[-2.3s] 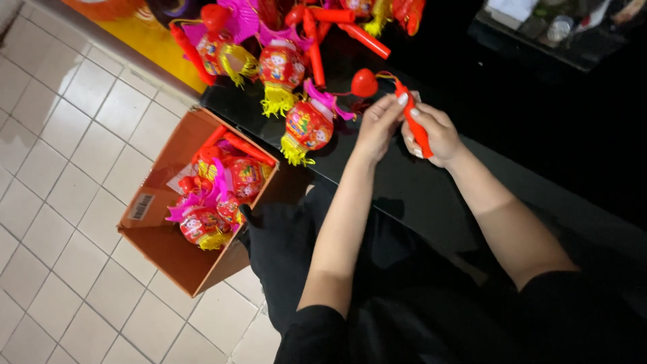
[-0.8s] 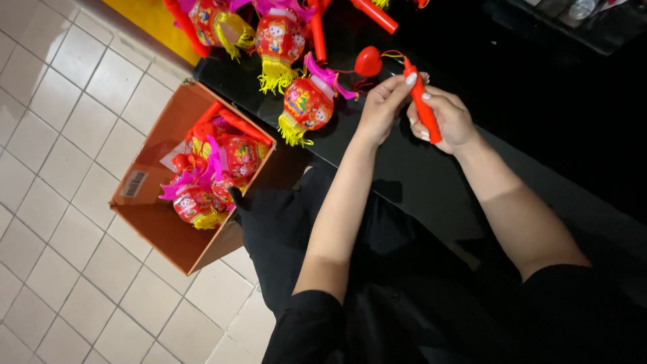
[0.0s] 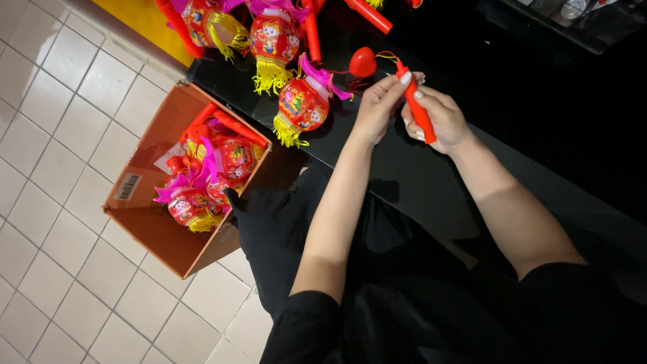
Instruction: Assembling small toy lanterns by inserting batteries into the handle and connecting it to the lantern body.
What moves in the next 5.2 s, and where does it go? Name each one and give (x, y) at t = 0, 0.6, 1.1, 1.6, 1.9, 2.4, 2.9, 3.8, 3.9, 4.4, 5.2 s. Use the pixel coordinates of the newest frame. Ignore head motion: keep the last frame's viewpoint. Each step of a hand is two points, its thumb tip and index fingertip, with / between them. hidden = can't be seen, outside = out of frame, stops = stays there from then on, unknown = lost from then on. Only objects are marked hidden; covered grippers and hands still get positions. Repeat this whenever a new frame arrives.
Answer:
right hand: (414, 93)/(404, 102) (419, 91)/(406, 103) (419, 93)/(407, 103) (418, 92)/(414, 111) (421, 92)/(410, 108) (421, 92)/(408, 101) (420, 92)/(411, 106) (420, 92)/(406, 95) (422, 90)/(407, 96) (421, 91)/(407, 102) (419, 93)/(405, 104)

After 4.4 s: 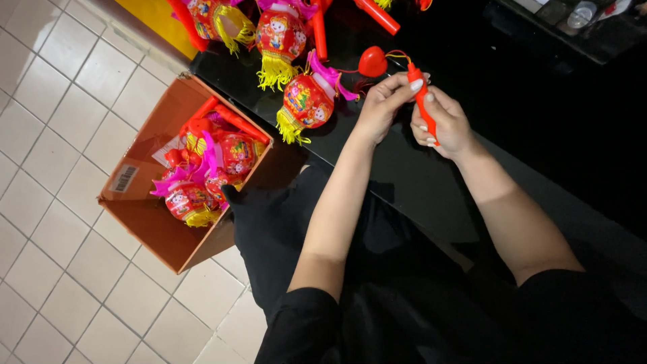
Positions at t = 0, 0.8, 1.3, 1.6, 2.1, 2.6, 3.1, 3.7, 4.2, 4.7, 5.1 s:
red plastic lantern handle: (424, 106) (425, 108) (421, 93) (413, 87) (424, 89) (429, 88) (430, 89) (430, 89) (426, 89) stops
left hand: (419, 84)/(423, 83) (423, 83)/(428, 75) (409, 81)/(408, 77) (399, 73)/(407, 61) (396, 74)/(406, 60) (399, 75)/(407, 63) (398, 75)/(407, 64) (398, 72)/(406, 65) (394, 71)/(401, 66) (396, 73)/(403, 65) (391, 71)/(400, 64)
right hand: (428, 93)/(413, 103) (426, 94)/(411, 106) (420, 101)/(417, 95) (430, 95)/(419, 111) (442, 92)/(435, 115) (450, 94)/(446, 114) (449, 94)/(453, 107) (446, 100)/(453, 105) (442, 105)/(446, 107) (439, 102)/(443, 107) (429, 106)/(444, 102)

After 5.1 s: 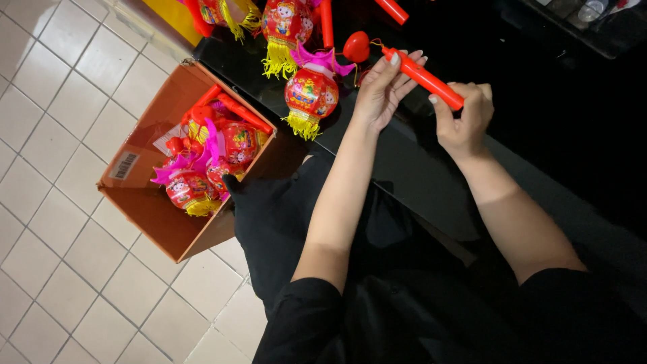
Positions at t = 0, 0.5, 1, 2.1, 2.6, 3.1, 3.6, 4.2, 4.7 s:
red plastic lantern handle: (428, 81) (430, 81) (399, 108) (412, 92) (444, 75) (490, 90) (433, 98) (428, 99) (434, 98)
blue and white battery: hidden hidden hidden hidden (443, 89) (455, 84) stops
left hand: (397, 60)/(406, 53) (398, 61)/(410, 48) (374, 52)/(394, 58) (395, 57)/(428, 55) (409, 65)/(422, 60) (407, 68)/(416, 56) (395, 65)/(408, 51) (401, 69)/(405, 59) (405, 71)/(410, 55)
right hand: (434, 95)/(449, 92) (443, 91)/(450, 94) (395, 127)/(402, 117) (394, 96)/(410, 64) (434, 84)/(450, 66) (480, 86)/(486, 72) (434, 115)/(434, 110) (427, 119)/(441, 107) (437, 114)/(453, 104)

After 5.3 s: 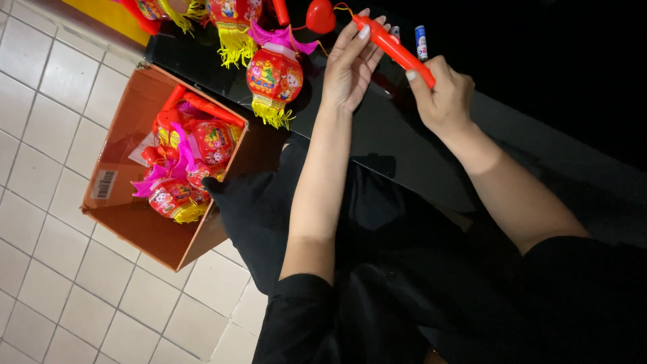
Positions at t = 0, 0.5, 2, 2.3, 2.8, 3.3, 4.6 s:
round red toy lantern with pink roof: (274, 75) (274, 75) (274, 75) (274, 75) (274, 75) (273, 70) (160, 125)
red plastic lantern handle: (400, 55) (397, 55) (403, 53) (405, 54) (403, 57) (406, 58) (175, 99)
left hand: (365, 35)/(368, 12) (365, 35)/(368, 11) (368, 34)/(369, 12) (369, 34)/(371, 12) (375, 36)/(376, 13) (381, 41)/(385, 14) (121, 115)/(118, 114)
right hand: (412, 72)/(424, 77) (410, 73)/(417, 84) (414, 70)/(421, 64) (407, 72)/(424, 59) (409, 72)/(417, 71) (403, 74)/(416, 71) (180, 109)/(194, 106)

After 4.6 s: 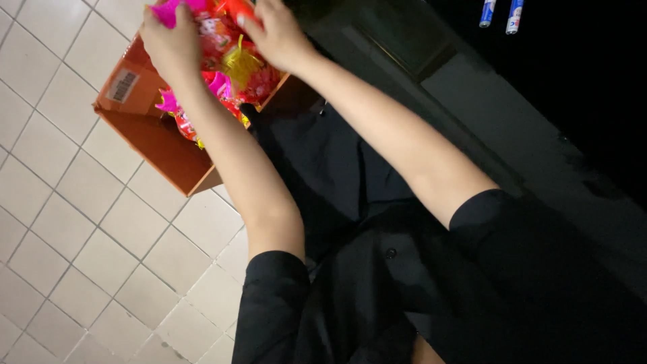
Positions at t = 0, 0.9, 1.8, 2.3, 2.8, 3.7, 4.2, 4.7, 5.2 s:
round red toy lantern with pink roof: (214, 35) (181, 41) stops
red plastic lantern handle: (239, 10) (258, 25) stops
red toy lantern with pink roof and yellow fringe: hidden hidden outside (496, 23) (505, 17) (497, 14) (495, 18) (485, 25) (450, 25)
red plastic lantern handle: hidden hidden hidden hidden (549, 56) (536, 54) (534, 56) (536, 56) (514, 66)
right hand: (240, 23)/(253, 25) (458, 17)/outside unknown

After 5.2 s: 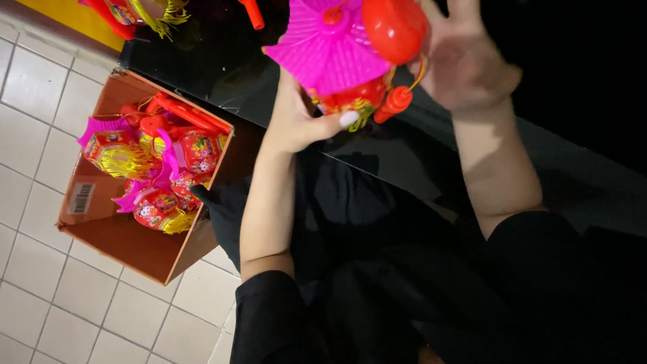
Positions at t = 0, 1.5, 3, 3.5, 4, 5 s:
red toy lantern with pink roof and yellow fringe: (342, 73) (275, 41) (337, 100) (336, 98) (330, 89) (333, 84)
red plastic lantern handle: (393, 104) (411, 34) (385, 66) (388, 68) (383, 65) (381, 65)
left hand: (355, 116)/(327, 49) (275, 51)/(248, 26) (347, 93)/(332, 91) (351, 92)/(330, 86) (334, 90)/(317, 81) (328, 81)/(302, 57)
right hand: (442, 71)/outside (391, 24)/outside (391, 58)/(373, 81) (390, 56)/(372, 70) (387, 58)/(370, 75) (380, 63)/(370, 76)

